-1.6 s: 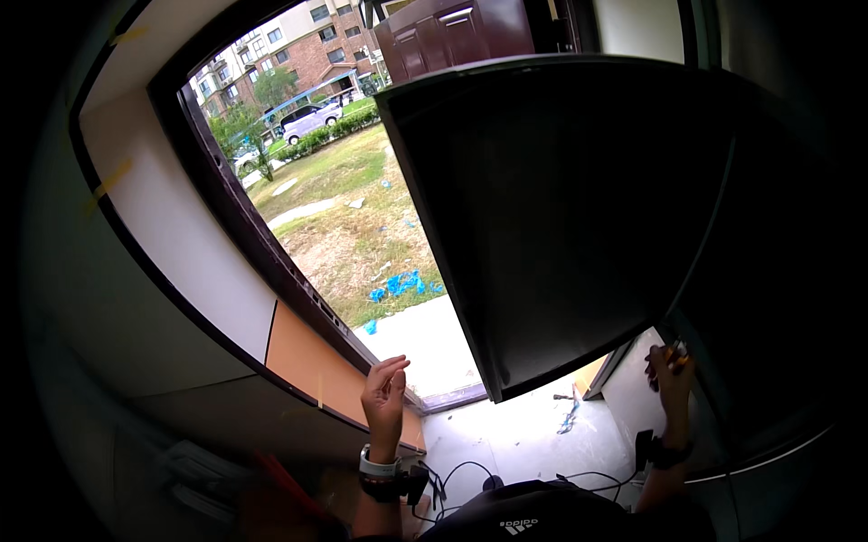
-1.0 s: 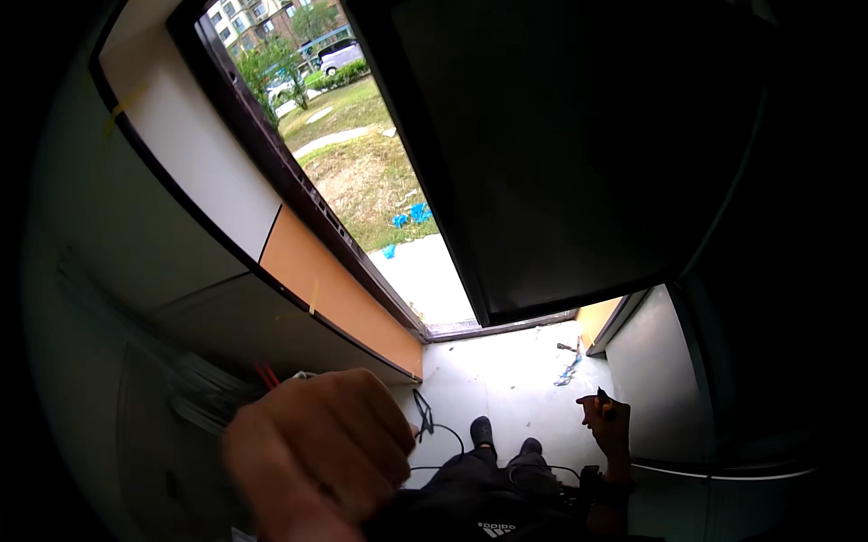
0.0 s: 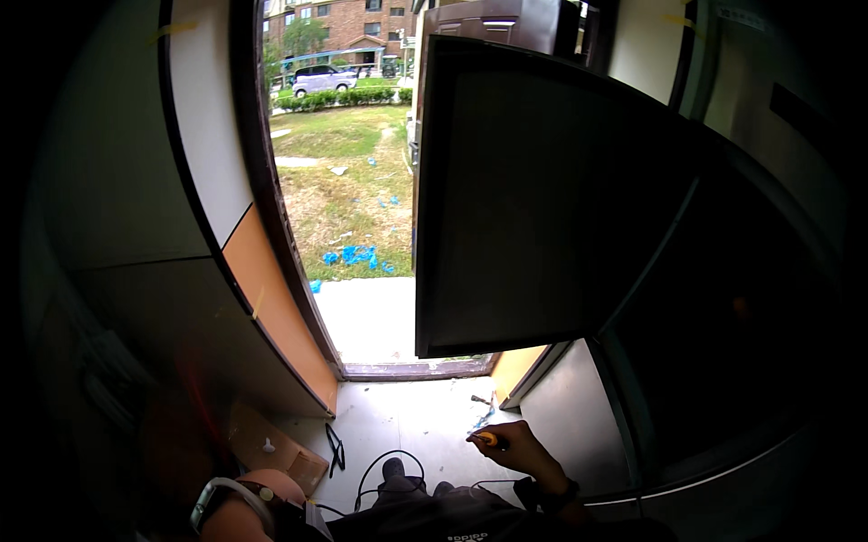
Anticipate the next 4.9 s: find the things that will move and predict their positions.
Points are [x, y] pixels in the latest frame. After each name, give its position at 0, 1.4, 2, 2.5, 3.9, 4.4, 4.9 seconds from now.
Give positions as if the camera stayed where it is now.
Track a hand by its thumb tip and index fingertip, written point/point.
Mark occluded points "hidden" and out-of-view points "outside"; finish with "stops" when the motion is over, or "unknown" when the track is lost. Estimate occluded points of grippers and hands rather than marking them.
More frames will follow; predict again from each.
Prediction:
dark steel refrigerator door: [542, 196] [542, 196] [535, 183] [521, 188] [524, 194] [520, 188] [529, 187]
orange and black utility knife: [490, 439] [513, 424] [596, 188] [542, 65] [551, 66] [543, 69] [541, 65]
right hand: [476, 448]/[471, 436] [495, 428]/[495, 422] [591, 177]/[581, 188] [521, 68]/[544, 67] [529, 67]/[543, 74] [519, 73]/[540, 71] [518, 73]/[542, 63]

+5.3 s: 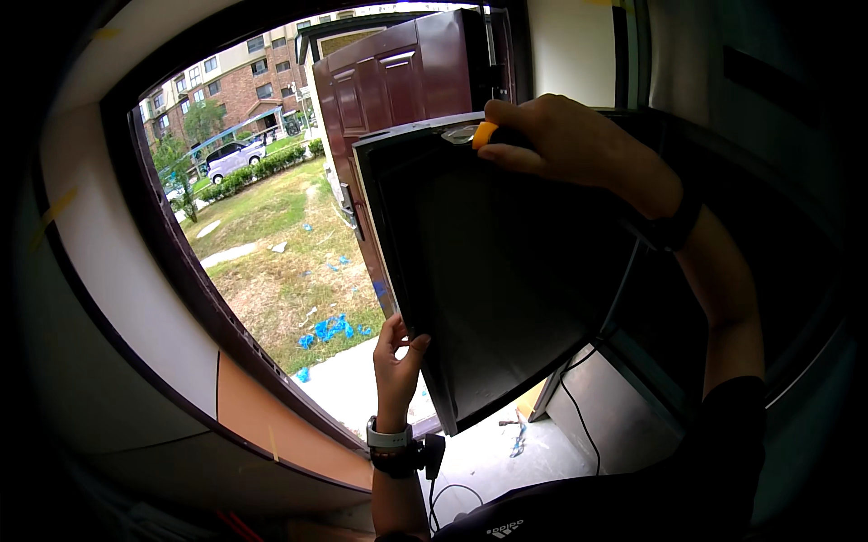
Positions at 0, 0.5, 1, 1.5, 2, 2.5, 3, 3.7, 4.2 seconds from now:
orange and black utility knife: [502, 135] [502, 135] [516, 128] [530, 134] [540, 133] [549, 133] [551, 136] [576, 132] [562, 128]
left hand: [429, 335]/[413, 314] [432, 337]/[418, 317] [434, 341]/[420, 319] [441, 353]/[425, 329] unknown
right hand: [483, 156]/[494, 126] [483, 154]/[491, 126] [493, 150]/[496, 121] [512, 157]/[511, 123] [524, 153]/[529, 134] [531, 152]/[527, 129] [533, 159]/[525, 127] [554, 147]/[556, 133] [542, 146]/[539, 123]

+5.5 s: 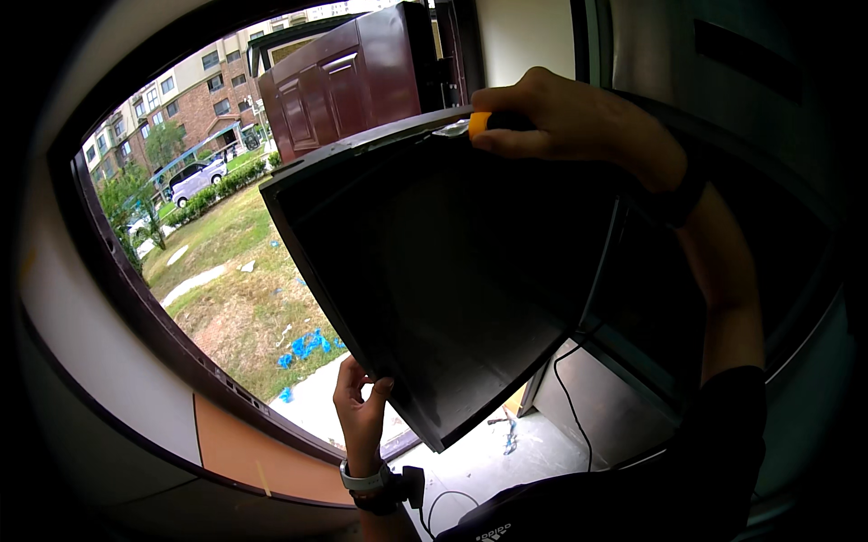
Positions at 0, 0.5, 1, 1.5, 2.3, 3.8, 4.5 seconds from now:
dark steel refrigerator door: [450, 267] [451, 269] [450, 269] [453, 269] [448, 271] [465, 279] [472, 291]
orange and black utility knife: [496, 125] [498, 128] [490, 128] [489, 124] [483, 124] [518, 140] [583, 128]
left hand: [394, 377]/[376, 357] [394, 377]/[377, 362] [386, 369]/[371, 349] [391, 373]/[374, 353] [389, 377]/[372, 359] [413, 398]/[389, 374] [428, 417]/[402, 391]
right hand: [474, 150]/[477, 122] [474, 154]/[483, 121] [471, 151]/[474, 115] [470, 148]/[471, 116] [466, 146]/[470, 119] [495, 163]/[505, 119] [556, 160]/[557, 128]

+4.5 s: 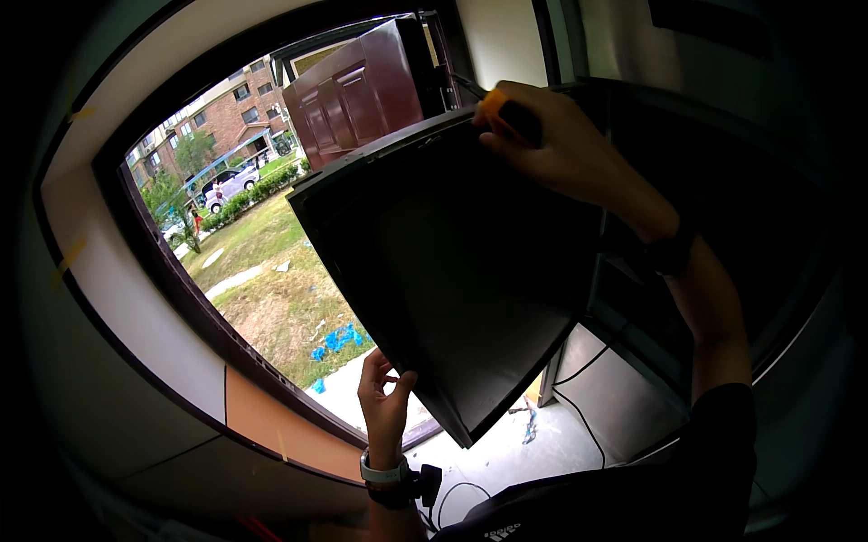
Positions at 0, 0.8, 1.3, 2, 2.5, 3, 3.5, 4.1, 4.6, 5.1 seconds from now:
dark steel refrigerator door: [461, 264] [472, 268] [444, 285] [454, 275] stops
orange and black utility knife: [507, 114] [451, 42] [369, 139] [387, 225] [397, 246] [399, 252] [417, 292] [499, 389] [497, 434] [518, 426]
left hand: [416, 370]/[396, 347] [393, 346]/[376, 323] [382, 432]/[371, 417] [380, 445]/[368, 430] stops
right hand: [484, 143]/[488, 118] [420, 92]/[415, 76] [376, 171]/[369, 140] [396, 245]/[384, 220] [410, 257]/[397, 240] [415, 262]/[402, 246] [425, 293]/[414, 279] [485, 392]/[482, 384] [488, 436]/[477, 429] [512, 452]/[517, 450]

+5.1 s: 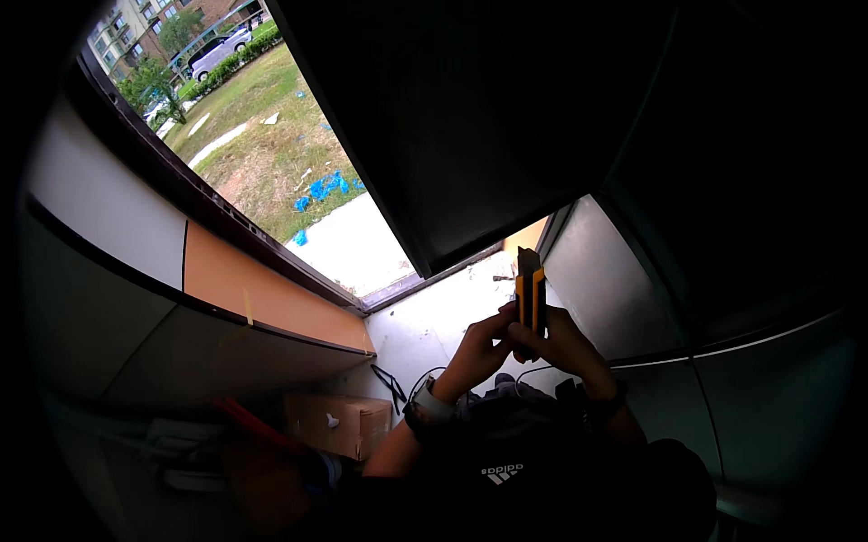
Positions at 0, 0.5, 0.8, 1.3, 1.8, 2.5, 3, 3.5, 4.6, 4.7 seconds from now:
dark steel refrigerator door: [475, 88] [475, 88] [475, 88] [475, 88] [475, 88] [475, 88] [475, 119] [473, 122] [490, 141] [490, 142]
orange and black utility knife: [530, 298] [610, 287] [641, 281] [670, 223] [674, 225] [680, 231] stops
left hand: [520, 338]/[528, 317] [514, 346]/[518, 337] [499, 347]/[500, 344] [490, 360]/[490, 357] [465, 347]/[464, 345] [372, 215]/[365, 188] [371, 193]/[371, 180] [362, 195]/[363, 185] [351, 208]/[337, 214] [352, 209]/[338, 216]
right hand: [509, 331]/[512, 328] [578, 310]/[576, 315] [610, 308]/[608, 313] [667, 249]/[672, 247] [666, 227]/[671, 220] [543, 441]/[541, 437] [523, 488]/[522, 482] [527, 469]/[523, 465] [630, 349]/[625, 347] [629, 348]/[624, 346]

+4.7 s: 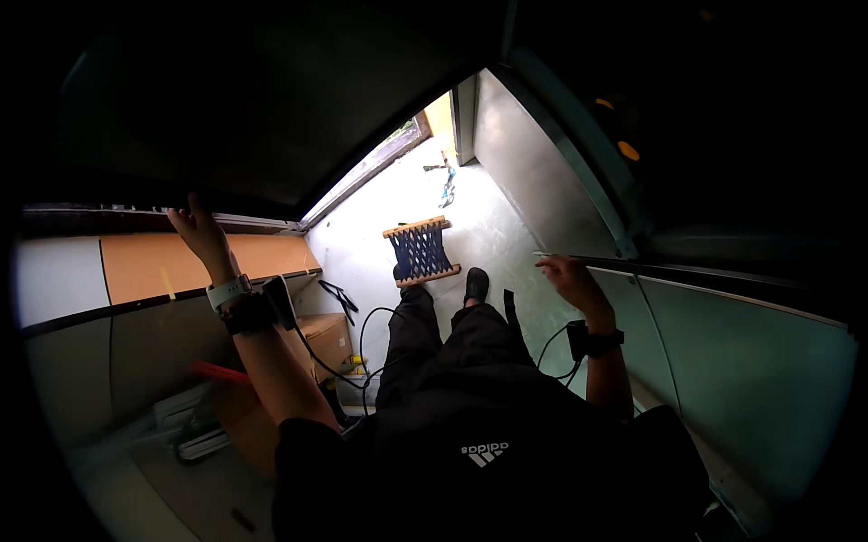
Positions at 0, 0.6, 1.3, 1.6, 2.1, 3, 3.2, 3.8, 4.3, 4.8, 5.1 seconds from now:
dark steel refrigerator door: [258, 88] [253, 97] [254, 107] [251, 103] [248, 115] [186, 138] [199, 89] [242, 131] [260, 135] [264, 144] [266, 150]
left hand: [192, 192]/[189, 199] [191, 184]/[185, 187] [193, 186]/[185, 195] [194, 180]/[188, 186] [192, 187]/[188, 193] [223, 216]/[212, 224] [224, 208]/[215, 216] [209, 222]/[201, 237] [202, 232]/[200, 249] stops
right hand: [547, 269]/[542, 264] [567, 271]/[562, 267] [619, 264]/[612, 256] [645, 258]/[639, 247] [649, 237]/[641, 224] [699, 276]/[703, 254] [678, 253]/[685, 231] [608, 181]/[622, 153] [610, 200]/[623, 172] stops

